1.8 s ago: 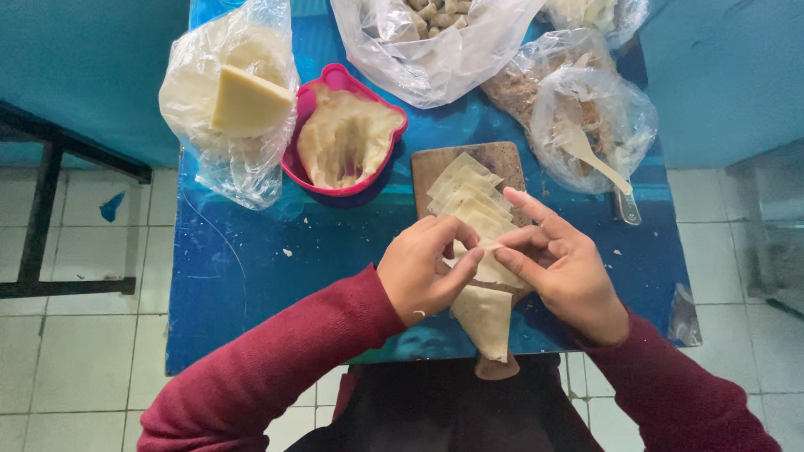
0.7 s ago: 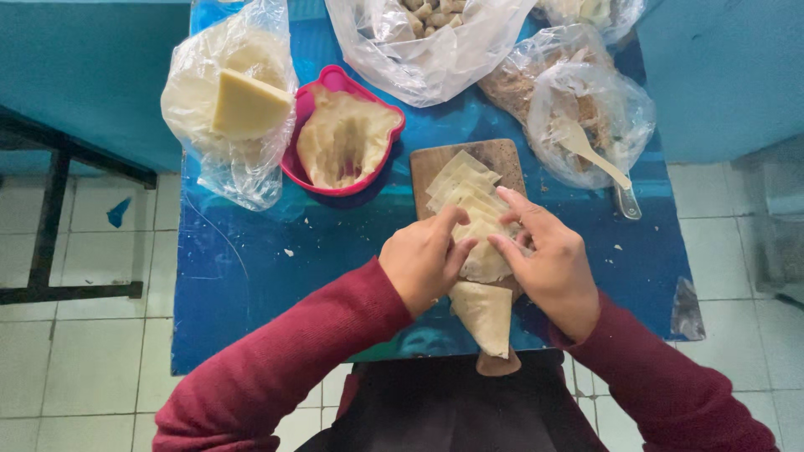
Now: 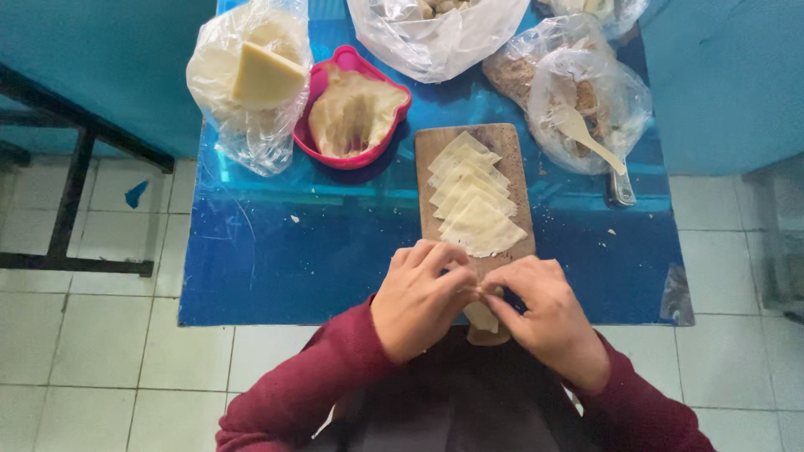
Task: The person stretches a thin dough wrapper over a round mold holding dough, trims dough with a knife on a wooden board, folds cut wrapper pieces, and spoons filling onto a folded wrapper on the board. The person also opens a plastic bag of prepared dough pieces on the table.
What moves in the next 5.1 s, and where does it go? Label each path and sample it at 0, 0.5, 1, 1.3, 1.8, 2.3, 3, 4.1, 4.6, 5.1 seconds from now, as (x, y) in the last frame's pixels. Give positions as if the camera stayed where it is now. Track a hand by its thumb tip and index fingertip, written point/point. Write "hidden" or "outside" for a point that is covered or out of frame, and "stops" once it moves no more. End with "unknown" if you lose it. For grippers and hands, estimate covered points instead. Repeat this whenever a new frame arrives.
thin pale dough wrapper: (480, 311) (475, 295) (486, 286) (514, 254) (479, 226) (473, 228) (484, 236) stops
ragged pale dough wrapper: hidden hidden hidden (454, 272) (381, 256) (392, 256) (453, 271) (499, 274) (552, 252) (559, 226)
left hand: (471, 299)/(470, 282) (455, 306)/(473, 273) (470, 308)/(473, 268) (435, 284)/(438, 256) (372, 262)/(370, 237) (381, 267)/(386, 236) (439, 293)/(441, 239) (471, 296)/(474, 261) (576, 433)/(584, 420) (634, 392)/(612, 383)
right hand: (485, 299)/(487, 286) (481, 313)/(488, 301) (496, 304)/(492, 290) (557, 247)/(536, 246) (477, 252)/(476, 239) (454, 261)/(456, 241) (466, 292)/(472, 267) (540, 265)/(523, 253) (589, 248)/(567, 234) (594, 222)/(582, 220)

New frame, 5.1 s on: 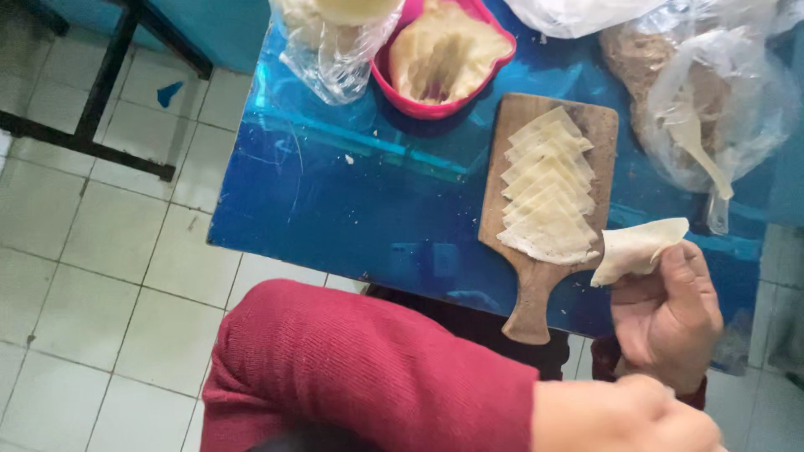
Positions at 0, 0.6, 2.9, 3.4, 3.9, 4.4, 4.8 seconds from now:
ragged pale dough wrapper: (637, 249) (516, 304) (539, 256) (542, 250) (555, 253) stops
left hand: outside/(677, 446) (525, 303)/(537, 269) outside (499, 357)/(525, 346) (396, 337)/(406, 335) unknown
right hand: (678, 254)/(662, 249) (539, 329)/(533, 283) (557, 240)/(569, 237) (566, 231)/(587, 220) (493, 109)/(494, 82) (417, 118)/(416, 94) (423, 115)/(429, 99)

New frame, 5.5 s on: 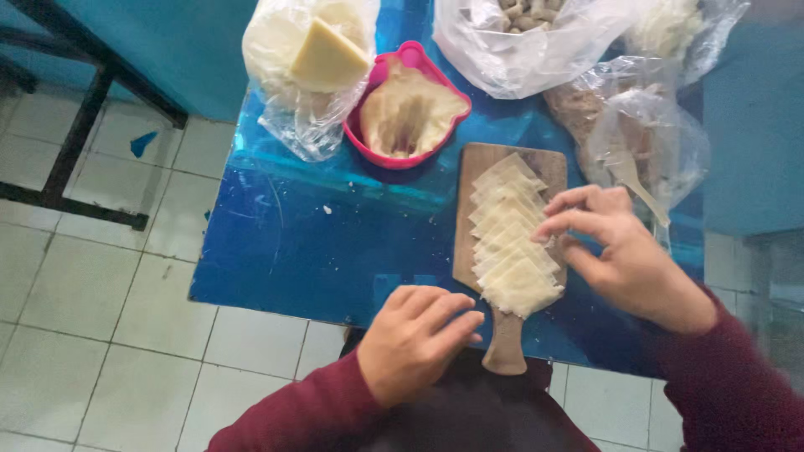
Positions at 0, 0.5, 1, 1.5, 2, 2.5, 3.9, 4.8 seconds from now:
left hand: (467, 337)/(471, 312) (514, 327)/(518, 296) (515, 325)/(511, 290) (512, 305)/(511, 271) (482, 289)/(480, 259) (486, 277)/(485, 238) (500, 246)/(492, 196) (635, 425)/(640, 382)
right hand: (563, 250)/(540, 237) (573, 293)/(528, 268) (571, 280)/(523, 258) (509, 201)/(489, 163) (409, 172)/(403, 157) (534, 217)/(506, 205) (563, 199)/(511, 176) (583, 158)/(553, 106)

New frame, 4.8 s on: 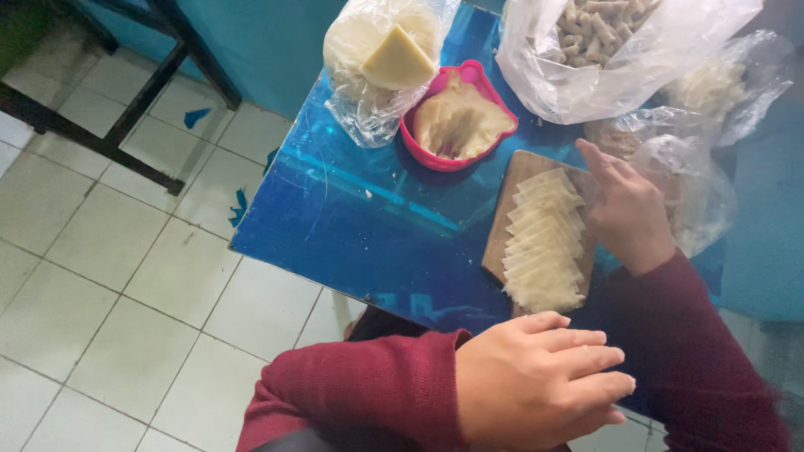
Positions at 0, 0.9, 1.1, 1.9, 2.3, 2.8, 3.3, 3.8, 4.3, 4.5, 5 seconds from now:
left hand: (611, 426)/(622, 386) (611, 426)/(640, 400) outside (526, 236)/(526, 188) (517, 233)/(517, 183) (515, 235)/(516, 179) (514, 255)/(517, 191) (516, 293)/(514, 203) stops
right hand: (603, 195)/(582, 143) (598, 232)/(571, 184) (610, 235)/(580, 195) (599, 222)/(564, 190) (587, 204)/(551, 177) (600, 201)/(567, 168) (620, 262)/(555, 229) (607, 209)/(562, 178) (594, 206)/(561, 177) (580, 277)/(527, 248) (592, 309)/(550, 279)

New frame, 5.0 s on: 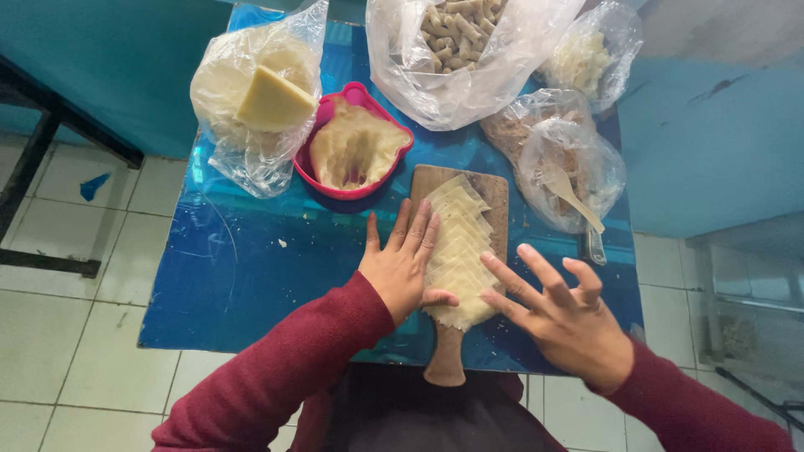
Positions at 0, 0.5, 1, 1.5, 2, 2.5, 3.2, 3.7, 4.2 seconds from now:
cream plastic spoon: (570, 197) (570, 197) (570, 197) (570, 201) (584, 161) (589, 165) (524, 276) (499, 315) (510, 311)
left hand: (455, 302)/(432, 216) (456, 302)/(433, 216) (454, 302)/(432, 218) (455, 305)/(435, 216) (436, 356)/(438, 326) (431, 311)/(417, 296) (436, 308)/(429, 298) (438, 313)/(429, 309) (438, 313)/(428, 308)
right hand: (526, 297)/(482, 280) (530, 305)/(488, 287) (523, 306)/(476, 289) (577, 218)/(597, 205) (584, 156)/(583, 149) (613, 156)/(602, 158) (576, 263)/(557, 263) (525, 329)/(521, 319) (540, 334)/(532, 329)

